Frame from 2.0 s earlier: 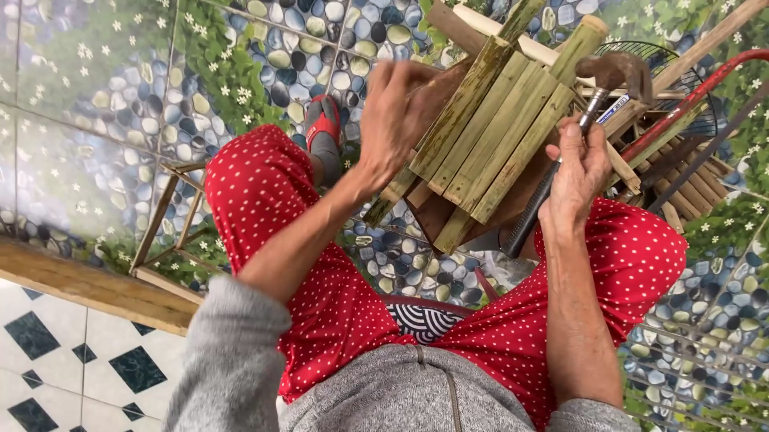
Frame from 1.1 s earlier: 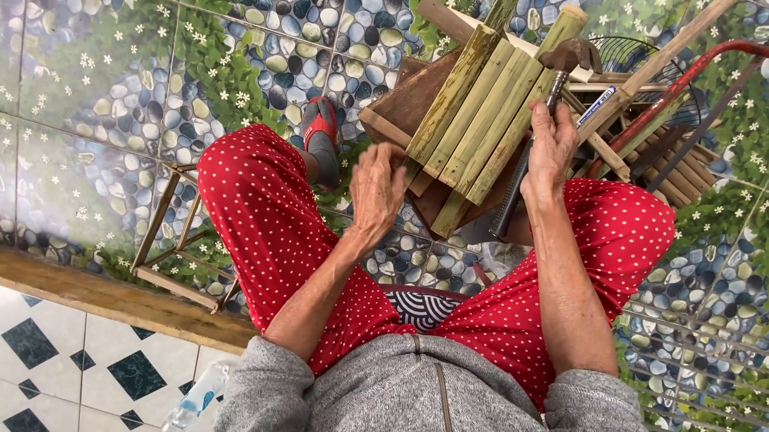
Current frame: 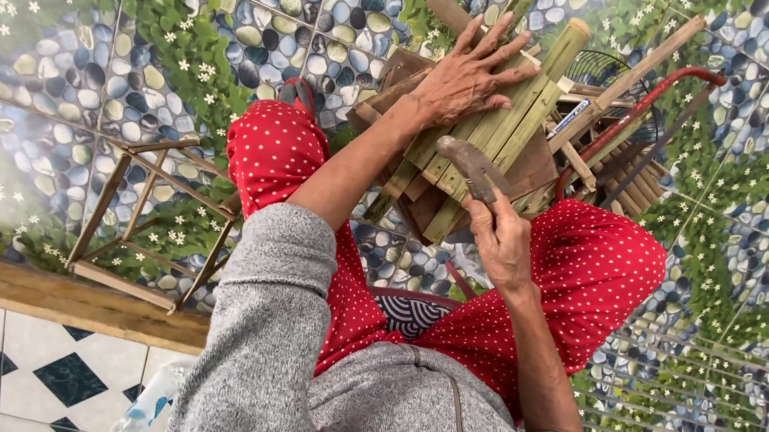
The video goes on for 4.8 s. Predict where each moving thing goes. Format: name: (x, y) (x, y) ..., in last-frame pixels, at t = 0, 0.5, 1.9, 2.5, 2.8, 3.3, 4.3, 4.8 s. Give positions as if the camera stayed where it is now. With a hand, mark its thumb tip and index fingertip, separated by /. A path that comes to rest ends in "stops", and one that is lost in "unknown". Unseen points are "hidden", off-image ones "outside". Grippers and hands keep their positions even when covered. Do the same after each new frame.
claw hammer with black handle: (487, 196) (463, 194) (476, 190) (460, 198) (453, 200) (459, 195) (486, 202) (470, 193)
left hand: (516, 107)/(541, 66) (519, 96)/(545, 62) (417, 159)/(414, 153) (423, 156)/(414, 156) (422, 155)/(410, 159) (418, 162)/(408, 160) (431, 114)/(430, 100) (495, 128)/(525, 71)
right hand: (474, 207)/(470, 189) (458, 202)/(457, 180) (474, 194)/(462, 199) (463, 207)/(448, 212) (452, 207)/(443, 213) (459, 204)/(448, 213) (485, 206)/(468, 207) (463, 210)/(454, 212)

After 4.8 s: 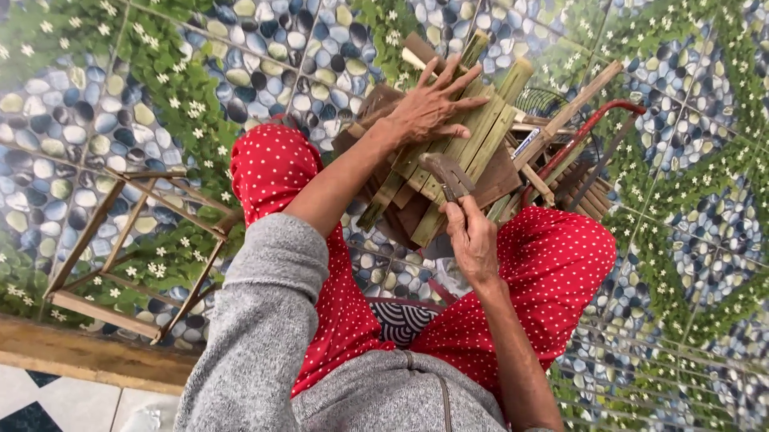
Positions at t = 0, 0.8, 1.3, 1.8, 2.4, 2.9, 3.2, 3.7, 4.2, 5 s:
claw hammer with black handle: (457, 192) (444, 183) (446, 182) (444, 184) (443, 187) (474, 182) (478, 172) (458, 174) (448, 180) (440, 189)
left hand: (471, 140)/(491, 95) (474, 113)/(494, 88) (473, 110)/(494, 88) (474, 110)/(493, 88) (471, 111)/(491, 89) (471, 101)/(484, 76) (399, 141)/(401, 133) (409, 167)/(404, 161) (415, 164)/(410, 165) (409, 164)/(402, 165)
right hand: (452, 207)/(443, 211) (439, 195)/(435, 202) (445, 196)/(440, 196) (440, 195)/(436, 202) (438, 200)/(438, 202) (470, 188)/(459, 198) (476, 179)/(462, 186) (460, 179)/(448, 186) (448, 189)/(437, 196) (439, 199)/(432, 207)

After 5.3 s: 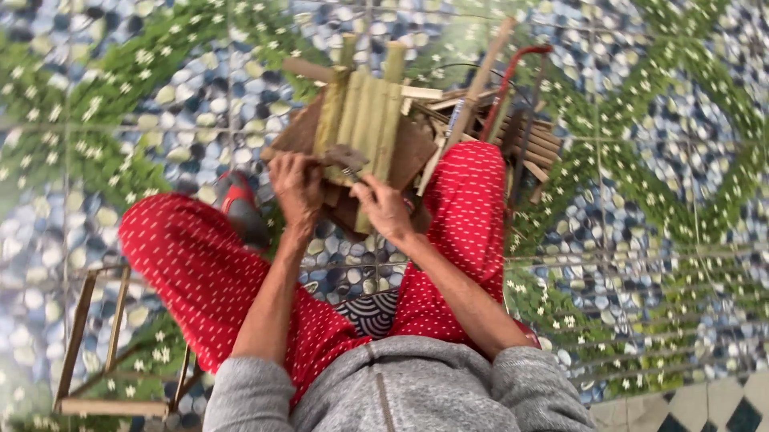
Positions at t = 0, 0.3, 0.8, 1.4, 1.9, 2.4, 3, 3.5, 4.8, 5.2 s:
claw hammer with black handle: (354, 174) (349, 172) (350, 162) (355, 160) (358, 158) (355, 167) (364, 179) (344, 176) stops
right hand: (356, 187)/(358, 186) (353, 185)/(348, 186) (356, 175)/(350, 178) (361, 173)/(353, 173) (360, 167)/(353, 170) (358, 179)/(353, 186) (365, 186)/(362, 197) (347, 186)/(348, 195) stops

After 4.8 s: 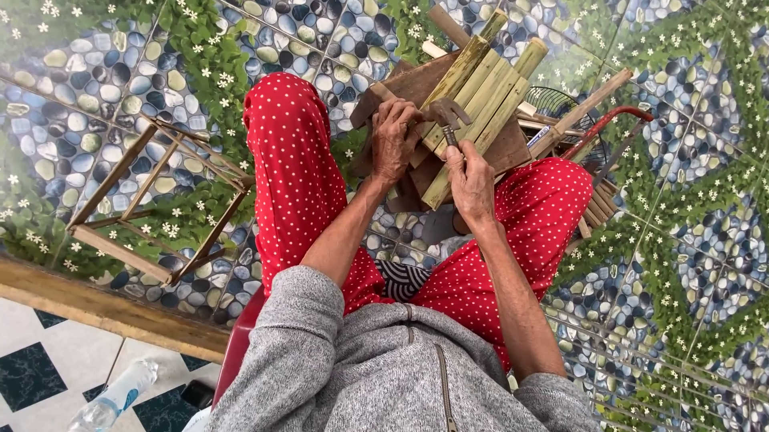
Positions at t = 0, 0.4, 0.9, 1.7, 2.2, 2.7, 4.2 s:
claw hammer with black handle: (452, 139) (448, 141) (450, 138) (454, 139) (453, 137) (452, 136) (494, 139)
left hand: (424, 123)/(419, 123) (428, 119)/(419, 120) (426, 117)/(421, 112) (426, 116)/(423, 113) (426, 116)/(423, 113) (427, 116)/(424, 111) (411, 122)/(427, 101)
right hand: (450, 149)/(444, 158) (448, 151)/(442, 160) (448, 149)/(450, 162) (451, 148)/(454, 161) (449, 149)/(454, 162) (449, 147)/(458, 163) (493, 136)/(478, 146)

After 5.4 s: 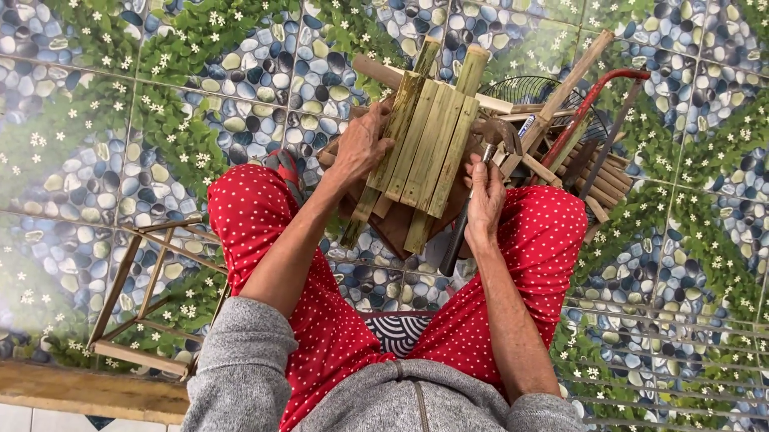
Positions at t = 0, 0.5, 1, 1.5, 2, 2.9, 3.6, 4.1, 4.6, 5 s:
claw hammer with black handle: (483, 166) (467, 151) (465, 147) (474, 151) (424, 200) (418, 195) (423, 198) (424, 200) (447, 199) (434, 199)
left hand: (392, 143)/(388, 115) (389, 142)/(383, 123) (389, 139)/(382, 121) (434, 121)/(437, 80) (441, 123)/(453, 89) (442, 120)/(452, 89) (443, 119)/(453, 86) (443, 118)/(453, 89) (446, 122)/(455, 89) (451, 120)/(456, 88)
right hand: (480, 165)/(475, 156) (462, 151)/(455, 161) (462, 151)/(454, 161) (469, 157)/(456, 164) (417, 212)/(415, 207) (413, 210)/(414, 191) (417, 210)/(420, 194) (419, 212)/(422, 196) (441, 214)/(431, 219) (425, 212)/(435, 228)

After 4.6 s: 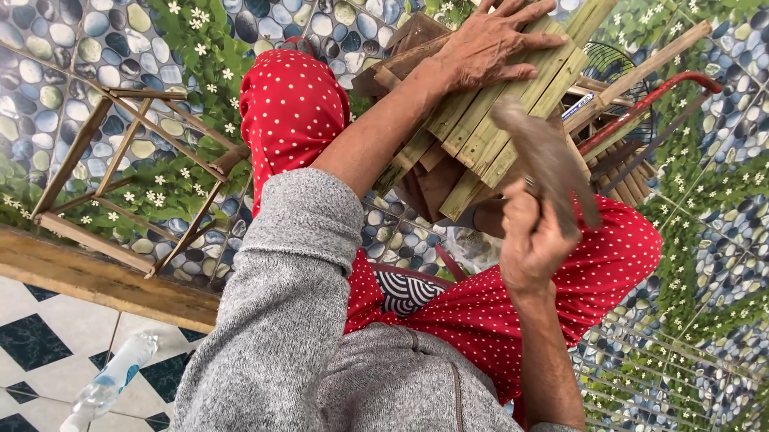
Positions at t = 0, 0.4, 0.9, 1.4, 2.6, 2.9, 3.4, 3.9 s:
claw hammer with black handle: (538, 182) (503, 169) (477, 188) (481, 172) (490, 159) (499, 164) (484, 169) (505, 169)
left hand: (542, 76)/(567, 35) (542, 74)/(569, 35) (544, 72)/(569, 33) (547, 72)/(570, 32) (539, 62)/(565, 36) (541, 55)/(568, 32) stops
right hand: (524, 197)/(506, 198) (489, 182)/(489, 202) (467, 201)/(481, 176) (473, 184)/(483, 159) (480, 174)/(492, 160) (488, 179)/(487, 193) (472, 183)/(475, 179) (494, 188)/(500, 177)

